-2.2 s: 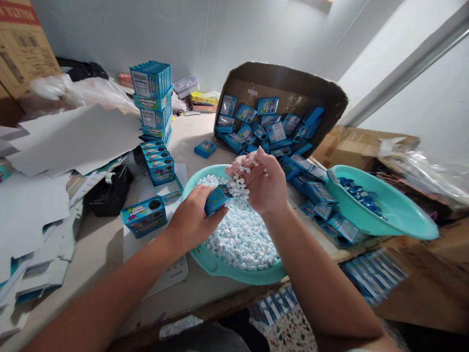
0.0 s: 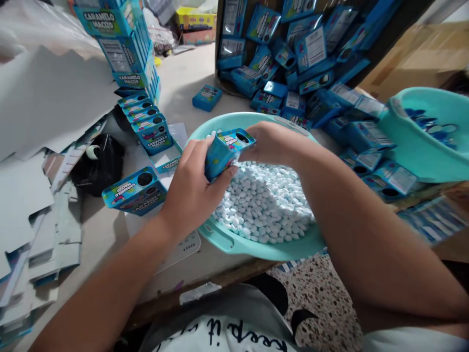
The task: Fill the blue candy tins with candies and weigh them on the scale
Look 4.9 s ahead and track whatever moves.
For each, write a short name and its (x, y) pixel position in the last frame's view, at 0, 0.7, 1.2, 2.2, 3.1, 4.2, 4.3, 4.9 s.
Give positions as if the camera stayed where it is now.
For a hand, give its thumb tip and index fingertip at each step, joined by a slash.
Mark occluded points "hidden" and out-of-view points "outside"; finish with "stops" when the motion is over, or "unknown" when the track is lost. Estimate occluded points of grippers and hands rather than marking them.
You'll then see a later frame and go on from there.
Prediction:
blue candy tin: (226, 154) (233, 160) (232, 160) (233, 162) (225, 159) (232, 161) (235, 160) (219, 149)
handful of white and blue candies: hidden (270, 108) (263, 121) (266, 130) (257, 135) (262, 137) (263, 140) hidden
left hand: (237, 164)/(225, 149) (240, 169)/(238, 154) (239, 169)/(237, 154) (239, 170)/(237, 152) (235, 166)/(228, 150) (238, 168)/(232, 148) (239, 169)/(233, 147) (227, 156)/(220, 147)
right hand: (234, 153)/(243, 142) (265, 76)/(276, 82) (266, 84)/(274, 94) (289, 20)/(265, 96) (272, 42)/(255, 106) outside/(270, 89) outside/(266, 92) (226, 116)/(233, 124)

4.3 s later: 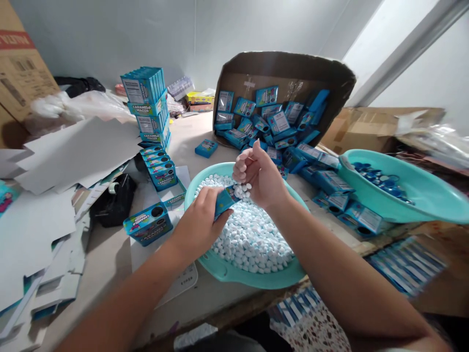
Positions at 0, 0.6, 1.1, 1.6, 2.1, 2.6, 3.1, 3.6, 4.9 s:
blue candy tin: (226, 199) (214, 191) (215, 193) (214, 192) (216, 193) (215, 192) (215, 193) (213, 191) (221, 209)
left hand: (229, 206)/(225, 190) (220, 196)/(215, 189) (221, 198)/(216, 187) (221, 199)/(216, 188) (222, 199)/(216, 189) (221, 199)/(216, 191) (222, 198)/(215, 189) (219, 195)/(212, 187) (223, 206)/(219, 199)
right hand: (262, 125)/(242, 160) (219, 174)/(224, 176) (219, 180)/(226, 179) (221, 177)/(222, 169) (220, 180)/(222, 178) (218, 179)/(227, 176) (223, 169)/(229, 189) (223, 177)/(221, 183) (221, 159)/(214, 184)

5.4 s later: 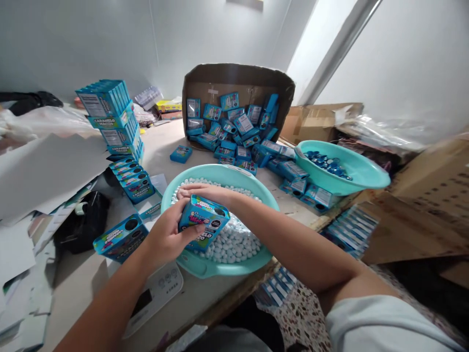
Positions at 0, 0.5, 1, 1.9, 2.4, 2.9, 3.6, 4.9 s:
blue candy tin: (202, 223) (202, 226) (206, 225) (208, 222) (209, 222) (209, 221) outside (14, 239)
left hand: (206, 222)/(202, 208) (205, 222)/(202, 211) (207, 223)/(205, 213) (209, 224)/(204, 212) (211, 225)/(206, 209) (211, 225)/(204, 209) (26, 223)/outside (22, 243)/outside

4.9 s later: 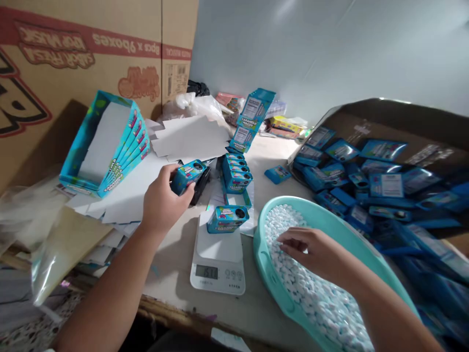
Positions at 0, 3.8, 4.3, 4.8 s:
blue candy tin: (188, 178) (205, 189) (207, 191) (208, 192)
left hand: (189, 183)/(179, 168) (206, 198)/(202, 179) (209, 199)/(205, 180) (210, 200)/(207, 181)

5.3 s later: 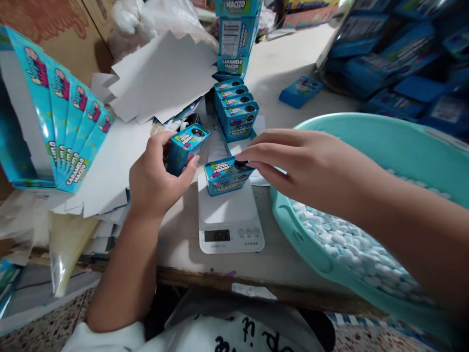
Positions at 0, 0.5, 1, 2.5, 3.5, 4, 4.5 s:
blue candy tin: (187, 150) (187, 148) (185, 147) (229, 183) stops
blue candy tin: (301, 91) (301, 91) (301, 91) (299, 86) (317, 98) (420, 153) (362, 171)
left hand: (192, 162)/(175, 134) (192, 160)/(175, 133) (191, 158)/(172, 131) (173, 151)/(173, 137) (214, 210)/(224, 214) unknown

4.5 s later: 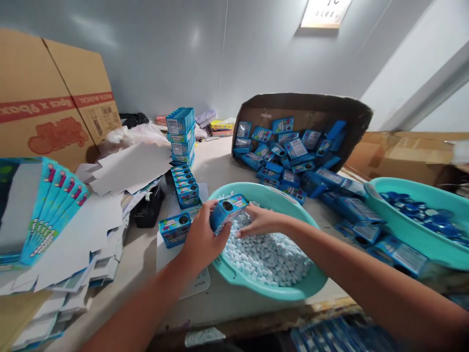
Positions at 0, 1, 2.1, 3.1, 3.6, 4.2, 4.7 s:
blue candy tin: (227, 212) (236, 209) (243, 214) (244, 213) (243, 212) (239, 210) (237, 211)
handful of white and blue candies: hidden (257, 181) (251, 191) (249, 193) (241, 200) (239, 200) hidden
left hand: (227, 222)/(218, 203) (233, 219)/(235, 200) (232, 224)/(239, 206) (233, 223)/(238, 205) (232, 224)/(238, 205) stops
right hand: (235, 240)/(228, 213) (249, 165)/(259, 168) (249, 172)/(260, 177) (258, 172)/(260, 181) (256, 170)/(251, 186) (237, 181)/(238, 187) (230, 199)/(237, 200)

